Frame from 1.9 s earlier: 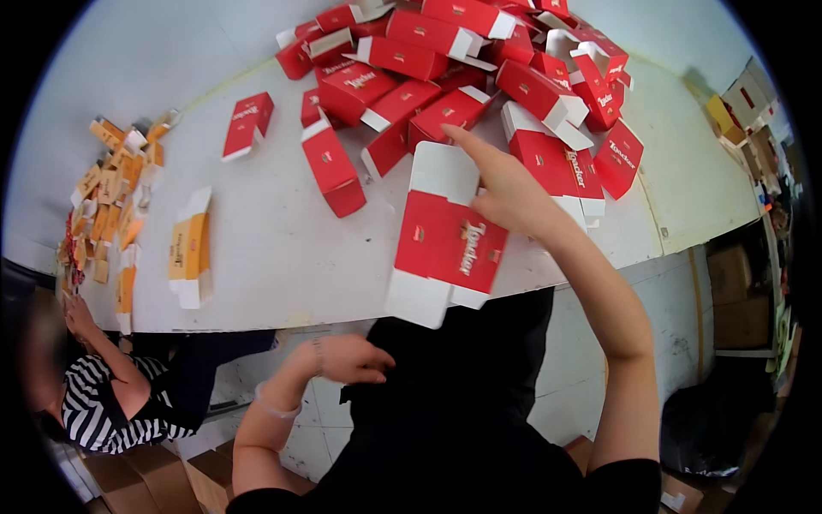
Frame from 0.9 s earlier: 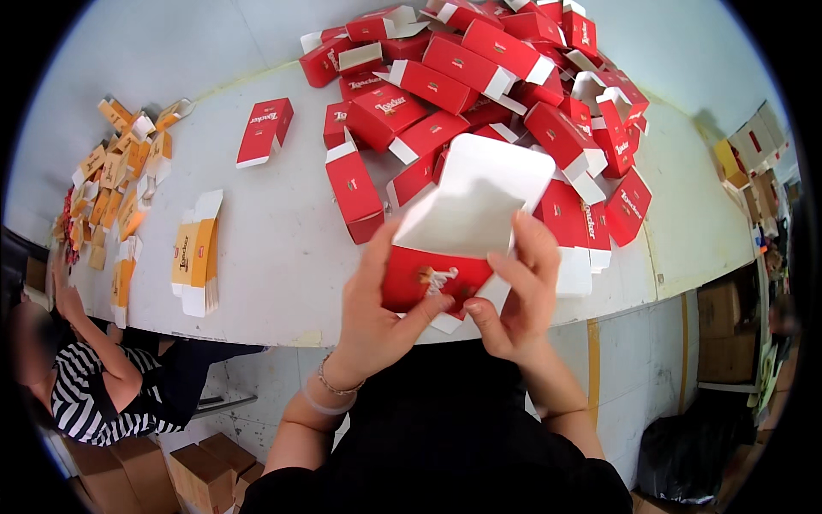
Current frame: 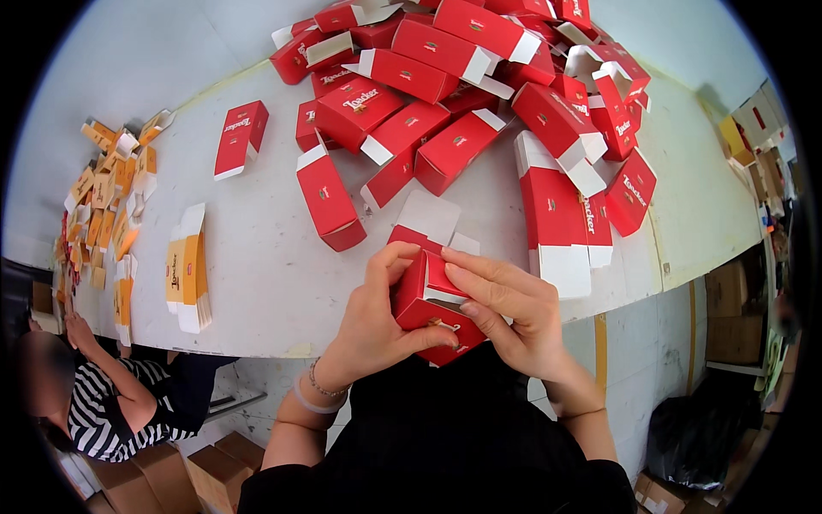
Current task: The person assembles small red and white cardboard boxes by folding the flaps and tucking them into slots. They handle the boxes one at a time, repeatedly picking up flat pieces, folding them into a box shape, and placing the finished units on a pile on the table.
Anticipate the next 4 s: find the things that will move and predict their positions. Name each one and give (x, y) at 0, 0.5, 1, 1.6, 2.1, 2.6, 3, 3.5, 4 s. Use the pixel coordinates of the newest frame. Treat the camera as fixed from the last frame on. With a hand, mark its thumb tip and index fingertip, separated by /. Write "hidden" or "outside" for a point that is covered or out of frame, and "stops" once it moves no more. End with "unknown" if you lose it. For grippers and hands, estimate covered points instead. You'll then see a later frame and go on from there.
red Loacker box: (419, 242) (419, 242) (421, 272) (426, 274) (444, 332) (417, 312) (373, 240) hidden hidden
stack of flat red cartons: (563, 212) (563, 212) (563, 212) (563, 212) (563, 212) (563, 212) (563, 212) (539, 213) (457, 330)
left hand: (455, 345)/(411, 248) (443, 324)/(404, 245) (451, 311)/(400, 246) (415, 328)/(346, 271) (437, 381)/(411, 312) (442, 351)/(382, 256) (377, 274)/(273, 199) (521, 185)/(510, 182) (477, 324)/(489, 274)
right hand: (465, 305)/(448, 265) (444, 329)/(419, 282) (423, 270)/(445, 239) (444, 340)/(490, 277) (587, 242)/(534, 204) (446, 324)/(428, 272) (531, 312)/(549, 226) (570, 229)/(574, 221) (496, 350)/(499, 343)

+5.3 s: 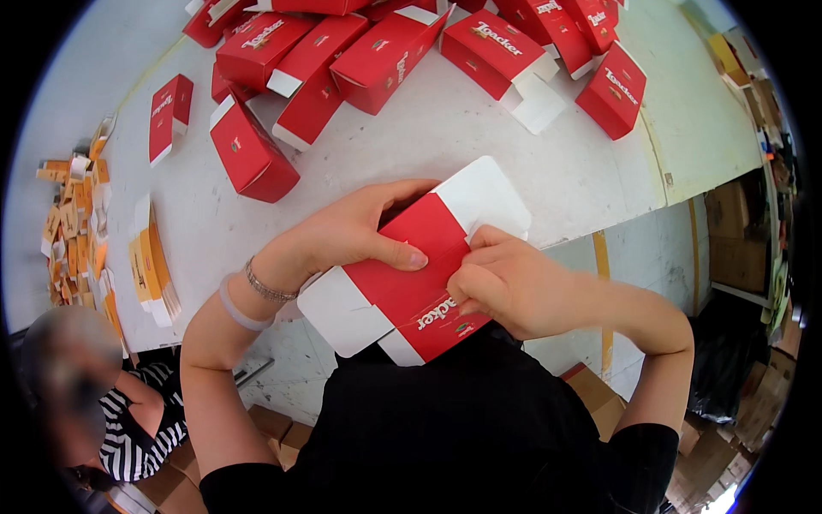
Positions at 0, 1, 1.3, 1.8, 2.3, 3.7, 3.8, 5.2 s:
stack of flat red cartons: (417, 270) (422, 277) (424, 280) (415, 283) (439, 133) (435, 108) stops
thin rubber band: hidden hidden hidden (504, 303) (477, 315) hidden hidden hidden
red Loacker box: hidden hidden hidden hidden hidden (386, 266) (384, 266) outside
left hand: (431, 264)/(450, 197) (392, 278)/(392, 210) (375, 311)/(398, 214) (360, 333)/(394, 223) (420, 118)/(409, 108) (415, 321)/(345, 215) (419, 319)/(344, 215) (356, 150)/(276, 80)
right hand: (464, 320)/(464, 299) (464, 343)/(461, 341) (474, 337)/(471, 327) (529, 300)/(534, 295) (584, 258)/(595, 246) (400, 318)/(410, 254) (414, 309)/(425, 238) outside

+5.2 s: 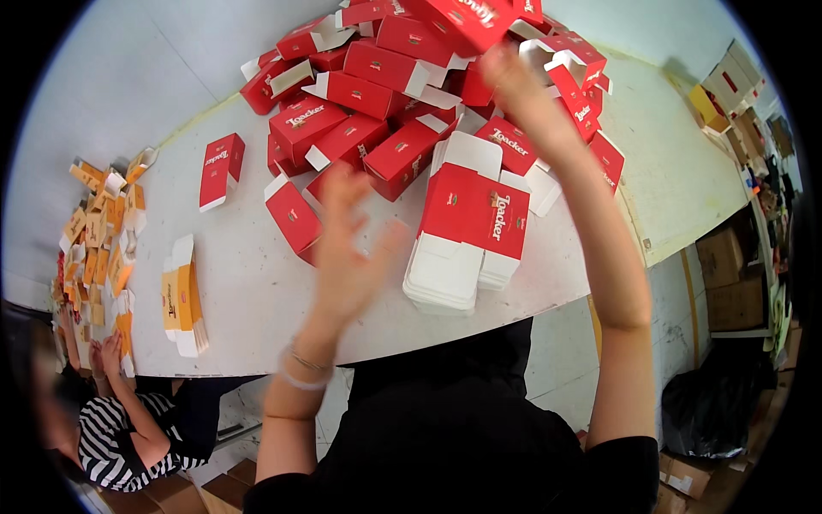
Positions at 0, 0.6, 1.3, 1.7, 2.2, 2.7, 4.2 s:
red Loacker box: (465, 18) (526, 71) stops
red Loacker box: hidden (448, 226) (421, 301) (401, 304) (390, 302) (387, 306) (349, 218)
left hand: (408, 231)/(346, 165) (480, 320)/(421, 222) (427, 358)/(378, 267) (428, 345)/(377, 269) (419, 328)/(357, 245) (406, 317)/(359, 244) (454, 309)/(390, 233)
right hand: (489, 73)/(496, 65) (384, 301)/(437, 290) (430, 341)/(449, 296) (443, 301)/(413, 271) (418, 315)/(391, 270) (417, 305)/(403, 263) (437, 329)/(477, 268)

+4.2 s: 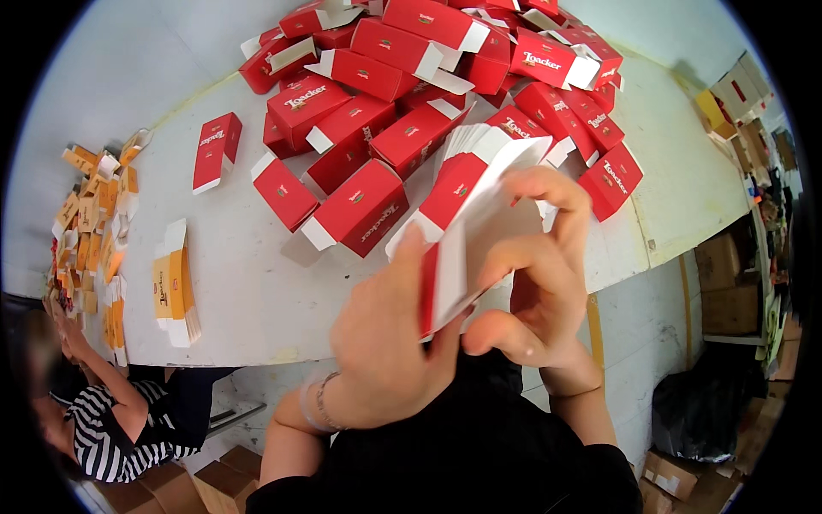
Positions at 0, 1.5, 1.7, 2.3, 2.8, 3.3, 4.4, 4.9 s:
red Loacker box: (462, 257) (399, 287) (401, 292) (564, 15) hidden hidden hidden hidden
red Loacker box: hidden (474, 213) (474, 213) (474, 213) (465, 244) (440, 264) (414, 292) (423, 285)
left hand: (462, 308)/(400, 227) (427, 334)/(354, 229) (400, 328)/(350, 220) (448, 266)/(404, 193) (477, 285)/(433, 202) (435, 325)/(384, 249) (438, 323)/(389, 236) (446, 329)/(393, 227)
right hand: (450, 335)/(493, 269) (432, 308)/(403, 265) (430, 325)/(395, 270) (528, 160)/(547, 136) (477, 225)/(502, 226) (474, 336)/(504, 259) (444, 317)/(432, 250) (451, 273)/(438, 233)

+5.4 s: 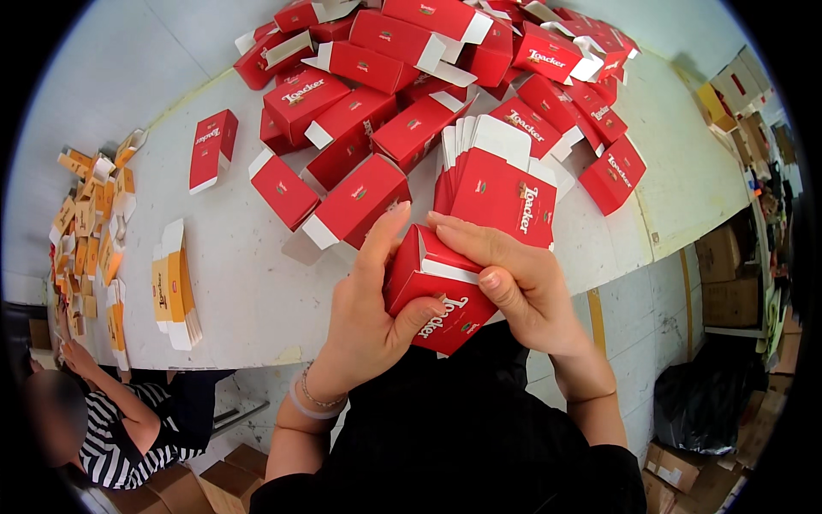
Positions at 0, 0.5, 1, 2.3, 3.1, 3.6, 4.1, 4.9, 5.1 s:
red Loacker box: (439, 289) (427, 317) hidden hidden hidden hidden hidden hidden hidden
red Loacker box: (505, 199) (505, 199) (505, 199) (452, 296) (414, 296) hidden hidden hidden hidden
red Loacker box: hidden hidden hidden hidden (525, 224) (525, 236) (469, 247) (461, 287) (441, 285)
left hand: (449, 312)/(397, 211) (437, 301)/(397, 200) (391, 241)/(348, 166) (458, 352)/(425, 279) (400, 339)/(352, 208) (513, 303)/(486, 221) (475, 301)/(416, 212) (470, 343)/(436, 276) (468, 335)/(411, 249)
right hand: (475, 276)/(443, 230) (441, 310)/(415, 239) (546, 108)/(539, 101) (581, 271)/(543, 191) (448, 315)/(417, 260) (520, 217)/(558, 204) (456, 301)/(495, 289) (584, 229)/(506, 211) (476, 290)/(460, 237)

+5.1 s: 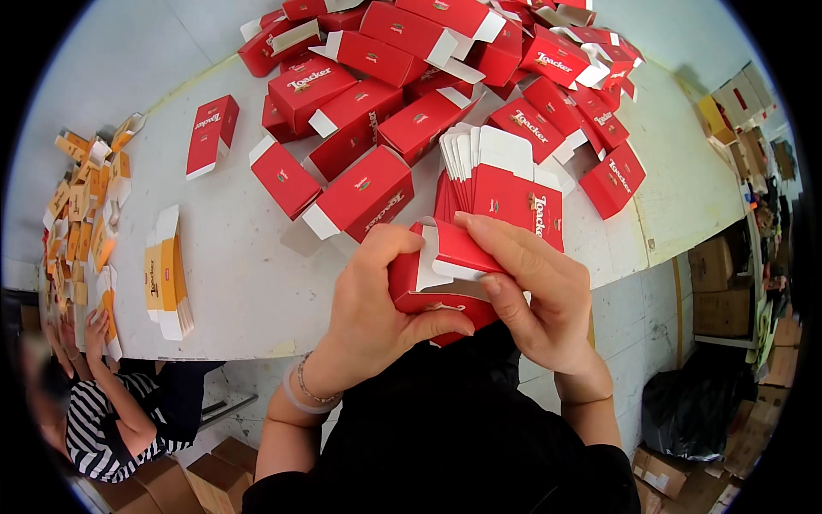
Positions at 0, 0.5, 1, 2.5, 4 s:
red Loacker box: (446, 280) (481, 216) hidden hidden hidden
red Loacker box: (518, 206) (513, 218) (510, 224) (457, 272) hidden
red Loacker box: hidden hidden hidden (522, 207) (488, 231)
left hand: (471, 332)/(417, 243) (332, 308)/(325, 180) (513, 296)/(500, 225) (470, 322)/(437, 247) (517, 300)/(481, 210)
right hand: (482, 286)/(469, 232) (560, 180)/(526, 134) (504, 217)/(541, 193) (520, 283)/(487, 240) (484, 219)/(525, 241)

